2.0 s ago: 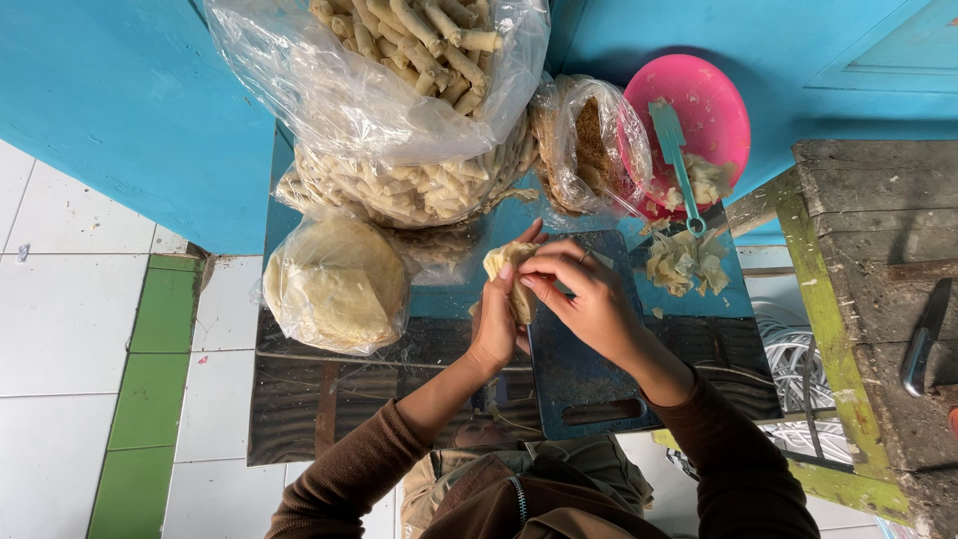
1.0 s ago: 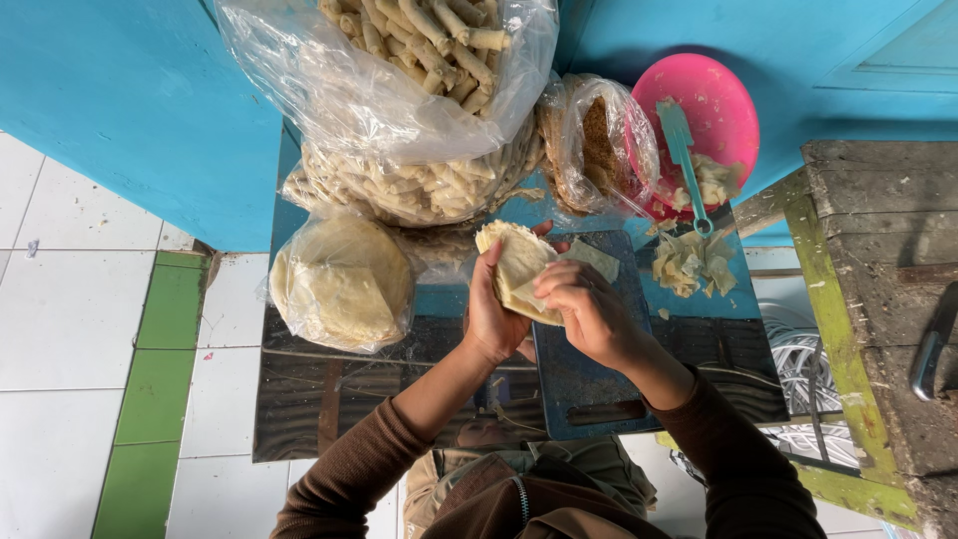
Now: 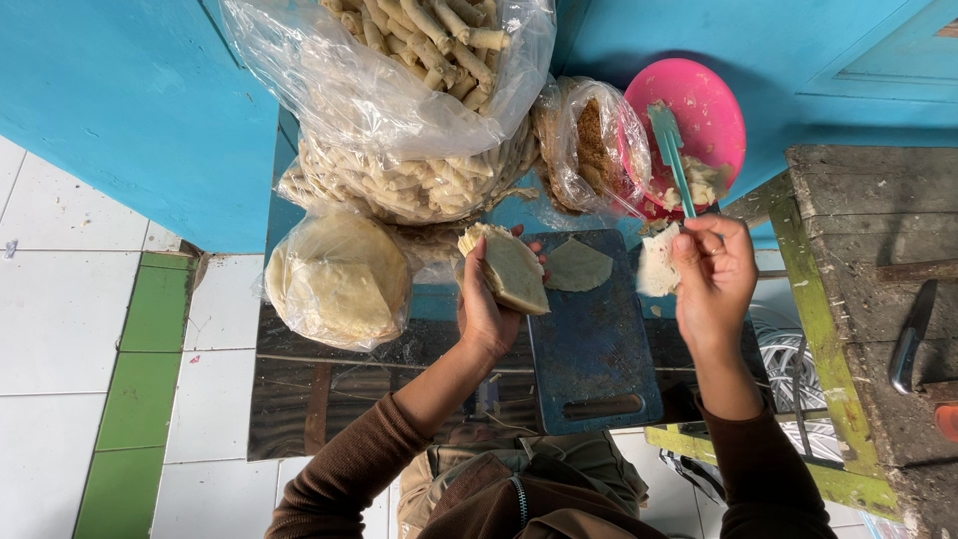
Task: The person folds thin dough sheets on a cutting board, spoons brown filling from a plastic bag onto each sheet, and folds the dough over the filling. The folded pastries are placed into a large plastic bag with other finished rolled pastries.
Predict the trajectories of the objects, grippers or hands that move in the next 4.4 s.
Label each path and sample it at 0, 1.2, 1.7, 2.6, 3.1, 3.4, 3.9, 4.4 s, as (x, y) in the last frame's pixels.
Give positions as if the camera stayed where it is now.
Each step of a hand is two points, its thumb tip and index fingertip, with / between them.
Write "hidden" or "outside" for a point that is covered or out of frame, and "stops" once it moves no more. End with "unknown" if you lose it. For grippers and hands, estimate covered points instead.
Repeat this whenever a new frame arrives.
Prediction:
stack of thin dough sheets: (507, 268) (514, 278) (514, 279) (533, 278) (549, 298) (553, 305) (551, 302) (567, 282)
thin wedge-shaped dough sheet: (659, 260) (575, 266) (576, 249) stops
left hand: (478, 240)/(519, 228) (496, 242)/(527, 241) (496, 242)/(526, 242) (492, 241)/(553, 232) (537, 265)/(572, 276) (524, 267)/(561, 273) (516, 256)/(565, 262) (484, 244)/(554, 224)
right hand: (679, 237)/(694, 225) (591, 268)/(603, 261) (589, 265)/(601, 261) (577, 273)/(585, 267) (561, 278)/(559, 263) (567, 277)/(565, 268) (563, 274)/(562, 255) (594, 276)/(603, 222)

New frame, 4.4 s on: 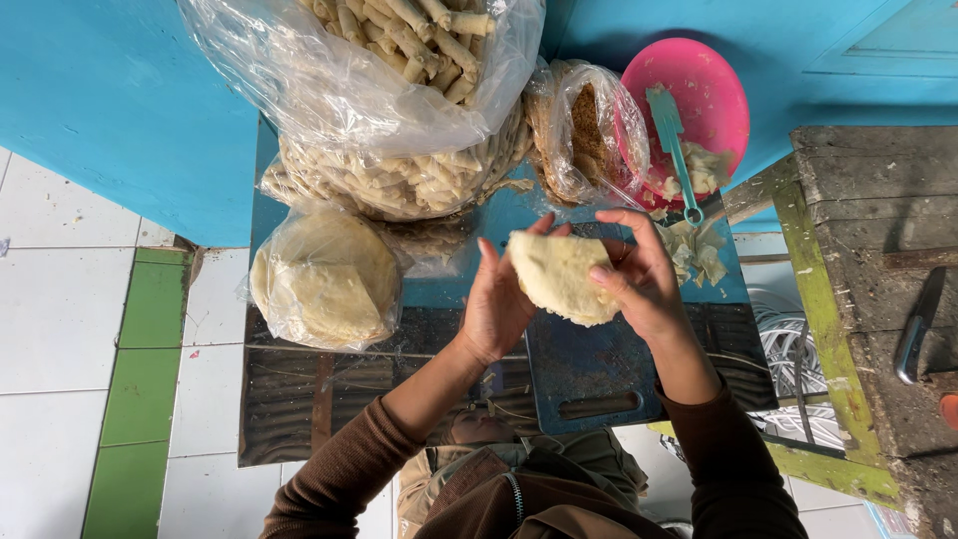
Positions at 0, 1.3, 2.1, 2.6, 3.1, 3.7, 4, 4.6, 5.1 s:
stack of thin dough sheets: (563, 277) (532, 265) (526, 269) (512, 265) (519, 266) (524, 264) (508, 256) (466, 241) (576, 339)
torn thin dough sheet: hidden hidden (550, 274) (563, 252) (580, 253) (588, 251) (605, 235) (575, 251) (482, 321)
left hand: (476, 240)/(549, 217) (504, 271)/(508, 219) (535, 277)/(519, 218) (502, 271)/(499, 211) (508, 267)/(521, 219) (495, 254)/(534, 220) (477, 250)/(512, 210) (423, 249)/(451, 190) (580, 338)/(609, 321)
right hand: (590, 270)/(599, 214) (542, 289)/(552, 275) (574, 260)/(567, 259) (606, 238)/(591, 233) (629, 227)/(609, 225) (587, 259)/(602, 200) (616, 236)/(631, 186) (576, 249)/(585, 211) (713, 85)/(683, 74)

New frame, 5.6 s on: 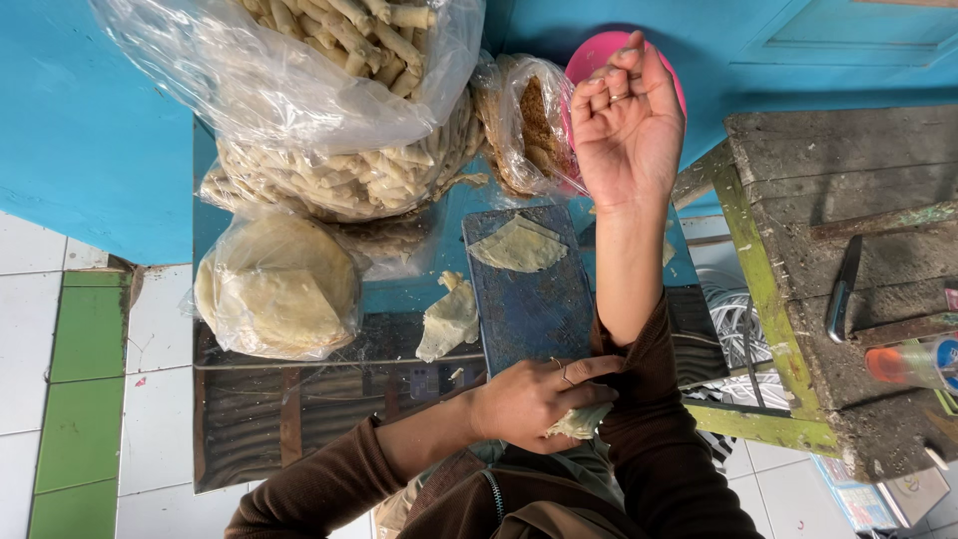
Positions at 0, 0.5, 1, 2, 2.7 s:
stack of thin dough sheets: (578, 421) (595, 439) (601, 431) (610, 498) (446, 238)
left hand: (583, 433)/(609, 393) (586, 443)/(613, 405) (600, 451)/(613, 407) (602, 476)/(619, 453) (418, 209)/(453, 192)
right hand: (655, 55)/(641, 39) (625, 63)/(615, 48) (588, 70)/(579, 61) (724, 57)/(708, 72) (533, 221)/(535, 215)

